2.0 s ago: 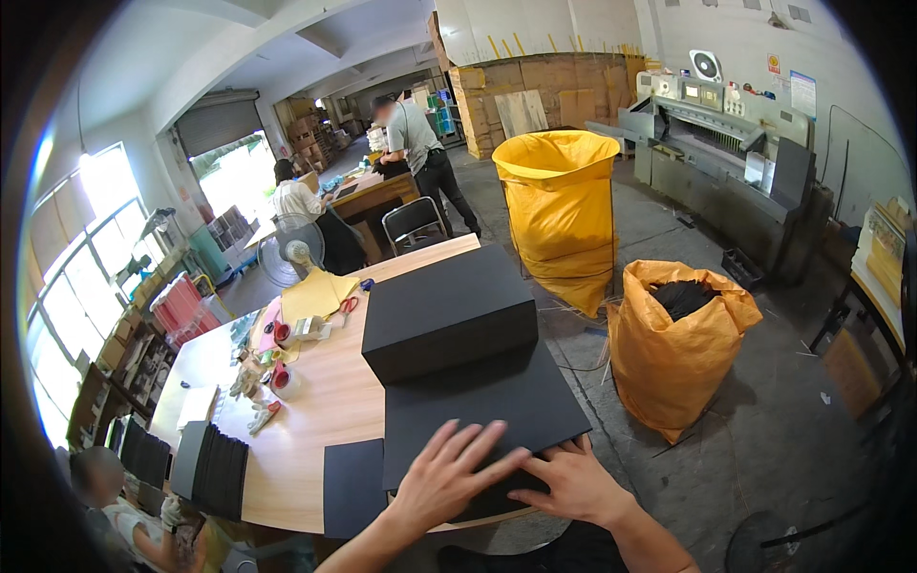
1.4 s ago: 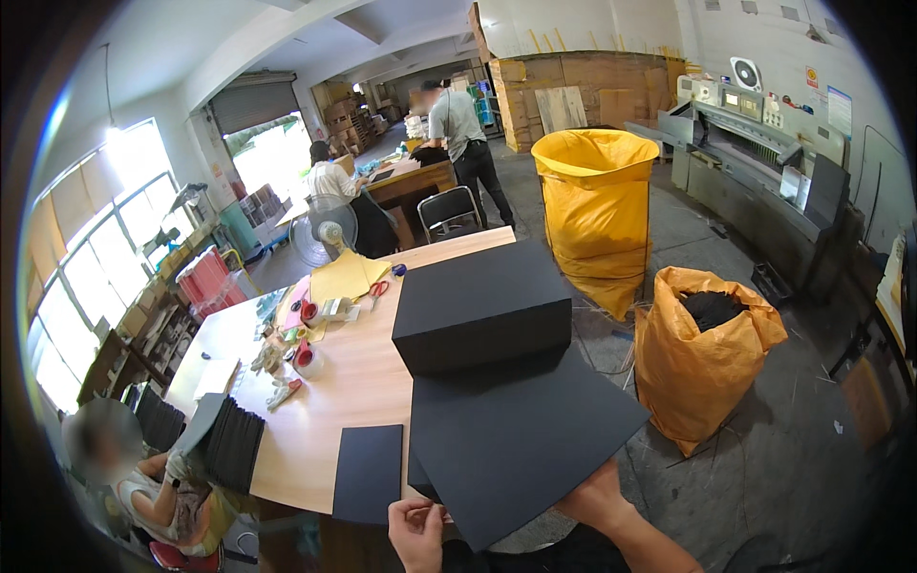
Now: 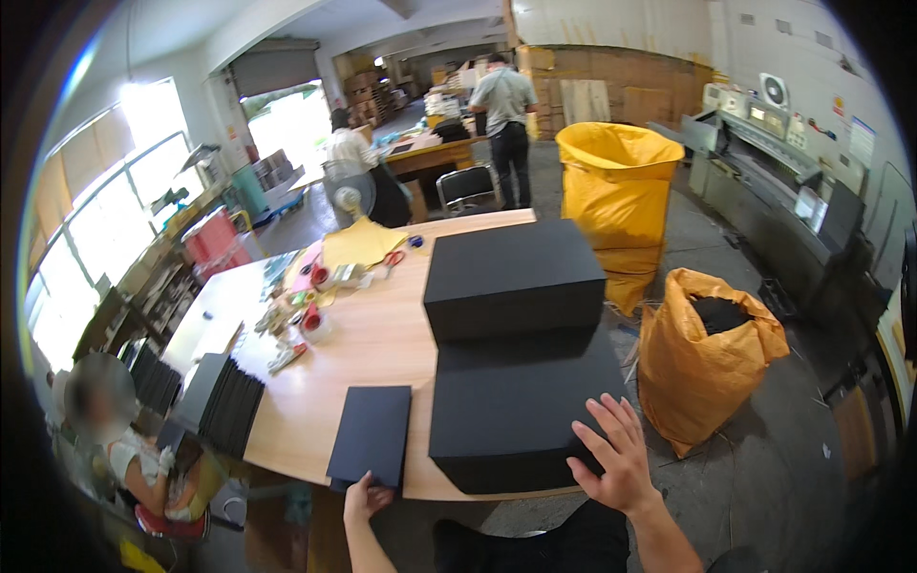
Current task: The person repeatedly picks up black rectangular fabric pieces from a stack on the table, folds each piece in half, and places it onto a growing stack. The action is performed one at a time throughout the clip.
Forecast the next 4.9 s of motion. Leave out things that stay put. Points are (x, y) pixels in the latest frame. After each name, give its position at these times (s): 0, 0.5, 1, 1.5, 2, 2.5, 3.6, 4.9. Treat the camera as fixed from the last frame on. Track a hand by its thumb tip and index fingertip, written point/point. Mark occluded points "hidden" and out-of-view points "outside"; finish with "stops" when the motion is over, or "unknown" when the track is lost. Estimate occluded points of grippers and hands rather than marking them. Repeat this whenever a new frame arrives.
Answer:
black rectangular sheets: (371, 434) (400, 430) stops
black rectangular sheets: (523, 398) (523, 398) (537, 382) (538, 379) (540, 382) (540, 380) (545, 379) (547, 425)
left hand: (369, 474)/(376, 481) (556, 424)/(559, 411) (552, 426)/(554, 398) (551, 445)/(551, 409) (554, 444)/(559, 408) (553, 437)/(561, 407) (549, 445)/(564, 407) (465, 476)/(474, 461)
right hand: (579, 455)/(585, 428) (631, 428)/(652, 443) (623, 369)/(634, 402) (628, 366)/(634, 401) (624, 368)/(628, 400) (622, 368)/(630, 399) (589, 437)/(600, 427) (564, 465)/(564, 441)

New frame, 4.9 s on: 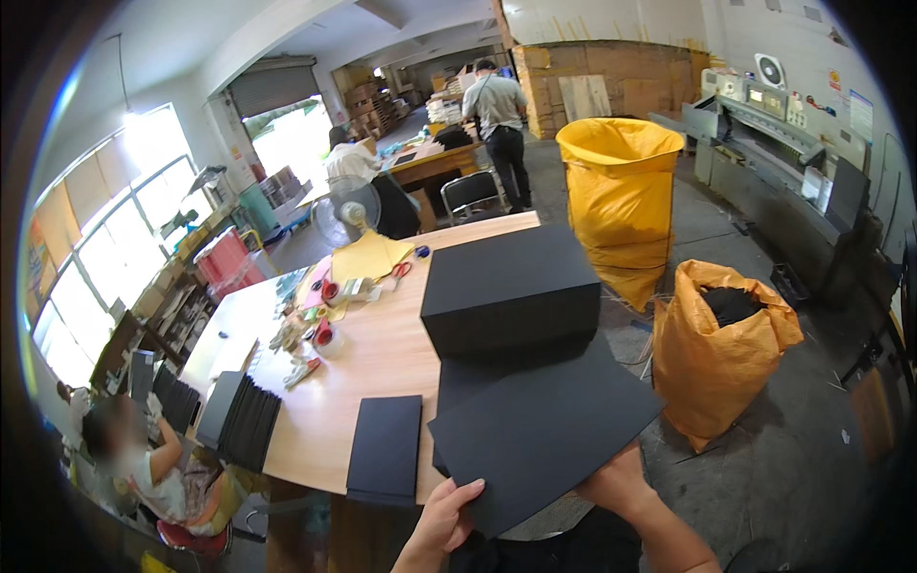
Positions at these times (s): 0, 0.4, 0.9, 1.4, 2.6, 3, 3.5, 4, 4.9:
black rectangular sheets: (545, 430) (360, 433) (387, 447) stops
left hand: (466, 482)/(476, 468) (359, 494)/(359, 478) (380, 484)/(387, 480) (453, 428)/(457, 428) (550, 448)/(553, 412) (553, 447)/(559, 412) (553, 442)/(560, 410) (551, 440)/(559, 408) (506, 449)/(550, 430)
right hand: (563, 469)/(562, 445) (562, 468)/(558, 432) (566, 468)/(562, 431) (633, 424)/(650, 440) (619, 379)/(627, 410) (616, 377)/(620, 406) (616, 379)/(621, 408) (612, 382)/(619, 410) (551, 479)/(558, 445)

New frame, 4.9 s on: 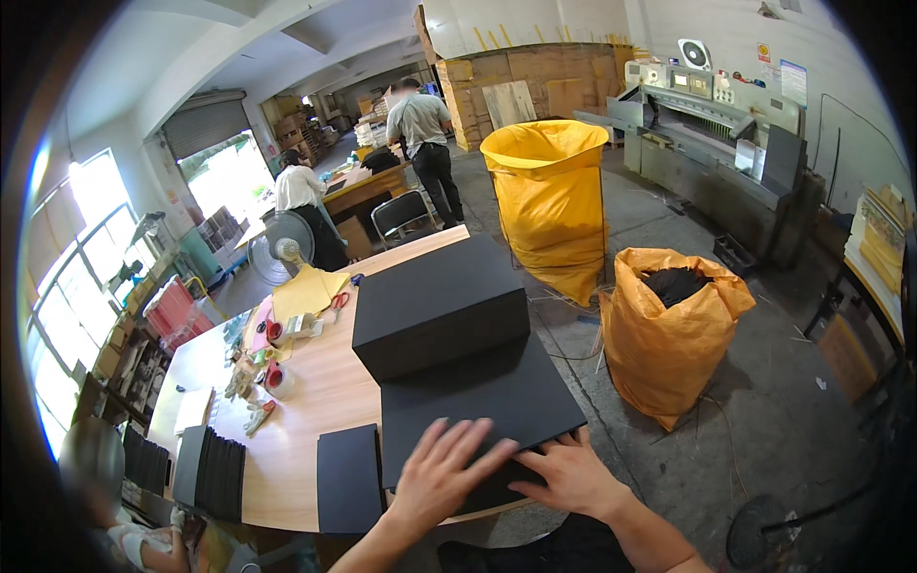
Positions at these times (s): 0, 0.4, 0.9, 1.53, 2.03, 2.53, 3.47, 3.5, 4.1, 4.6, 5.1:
black rectangular sheets: (481, 408) (489, 428) (469, 457) (350, 472) stops
black rectangular sheets: hidden hidden hidden (483, 419) (483, 419) (476, 409) stops
left hand: (460, 465)/(498, 440) (423, 522)/(423, 519) (407, 519)/(411, 503) (359, 506)/(362, 499) (338, 472)/(343, 480) (490, 434)/(490, 429) (501, 459)/(496, 425) stops
right hand: (511, 487)/(512, 452) (523, 473)/(519, 451) (520, 474)/(517, 447) (519, 472)/(518, 437) (588, 429)/(600, 427) (552, 401)/(590, 417) (551, 377)/(563, 406) (551, 376)/(562, 406) (552, 376)/(563, 403) (552, 380)/(561, 407) (541, 445)/(554, 436)

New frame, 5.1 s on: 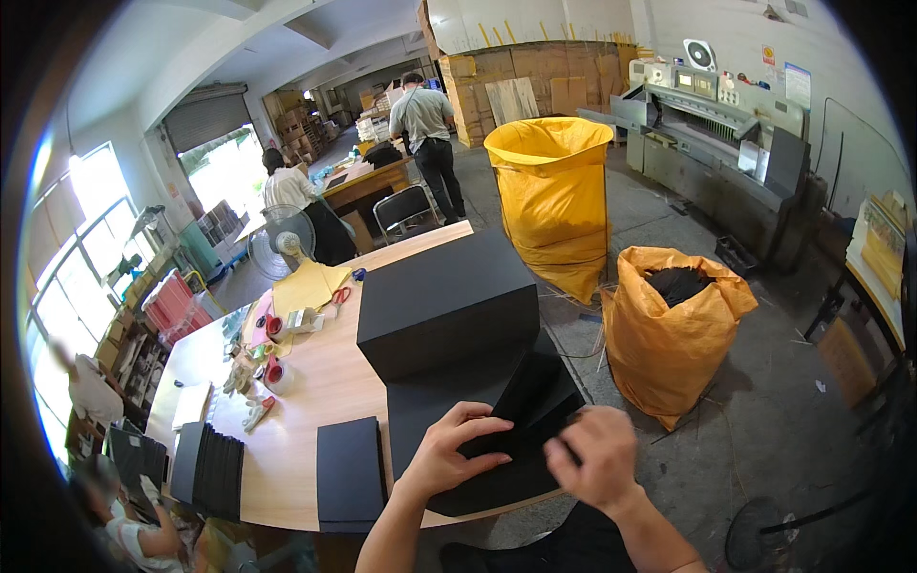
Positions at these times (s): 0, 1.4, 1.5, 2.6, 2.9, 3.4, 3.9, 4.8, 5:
black rectangular sheets: (483, 403) (368, 468) (326, 467) (350, 473) stops
left hand: (508, 460)/(511, 427) (360, 537)/(353, 517) (337, 527)/(330, 511) (344, 519)/(351, 526) (470, 446)/(470, 436) (500, 440)/(500, 424) (506, 465)/(504, 433) (500, 444)/(501, 417) (501, 453)/(507, 428)
right hand: (550, 445)/(563, 436) (524, 474)/(525, 444) (523, 473)/(522, 443) (577, 453)/(584, 434) (590, 433)/(609, 442) (557, 386)/(578, 410) (565, 378)/(575, 407) (555, 384)/(569, 411) (558, 379)/(565, 407)

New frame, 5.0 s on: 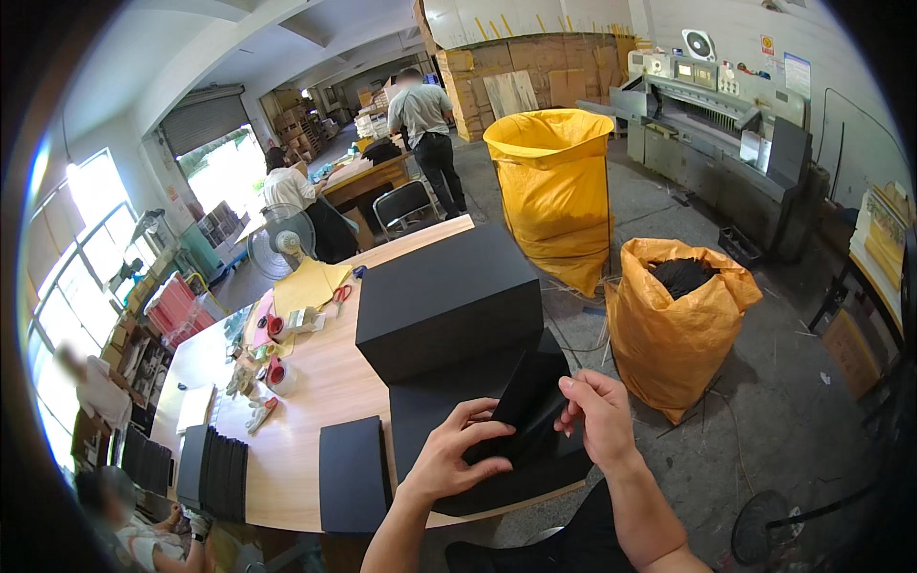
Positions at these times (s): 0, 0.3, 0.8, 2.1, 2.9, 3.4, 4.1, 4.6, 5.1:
black rectangular sheets: (484, 403) (485, 404) (486, 404) (507, 444) (359, 467) (351, 470) stops
left hand: (506, 455)/(512, 430) (510, 460)/(511, 427) (513, 463)/(513, 430) (433, 505)/(449, 500) (362, 504)/(369, 499) (396, 460)/(400, 459) (524, 464)/(518, 430) (519, 460)/(515, 430) (522, 467)/(516, 430)
right hand: (564, 378)/(571, 408) (569, 380)/(575, 410) (572, 381)/(578, 408) (531, 481)/(527, 454) (533, 478)/(532, 440) (597, 427)/(615, 433) (570, 386)/(582, 414) stops

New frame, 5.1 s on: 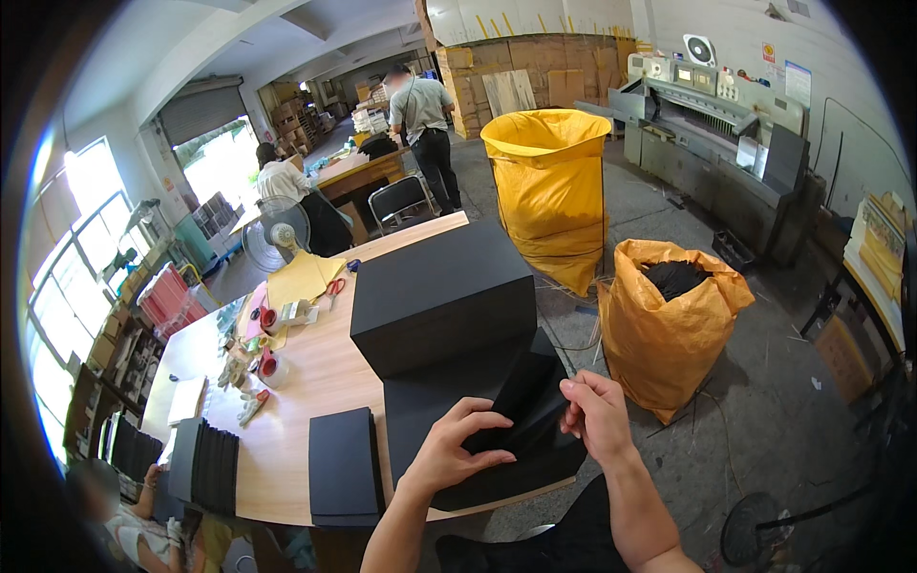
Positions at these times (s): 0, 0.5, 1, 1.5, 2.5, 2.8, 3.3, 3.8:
black rectangular sheets: (479, 400) (479, 400) (481, 400) (481, 400) (484, 436) (416, 459) (339, 469) (342, 466)
left hand: (513, 461)/(508, 424) (513, 459)/(515, 421) (509, 450)/(516, 425) (511, 457)/(513, 422) (416, 511)/(417, 497) (381, 532)/(379, 513) (343, 511)/(346, 505) (342, 517)/(352, 521)
right hand: (564, 379)/(572, 407) (561, 380)/(566, 408) (562, 381)/(570, 408) (564, 417)/(581, 427) (529, 477)/(530, 457) (526, 473)/(522, 446) (526, 470)/(519, 438) (561, 456)/(585, 409)

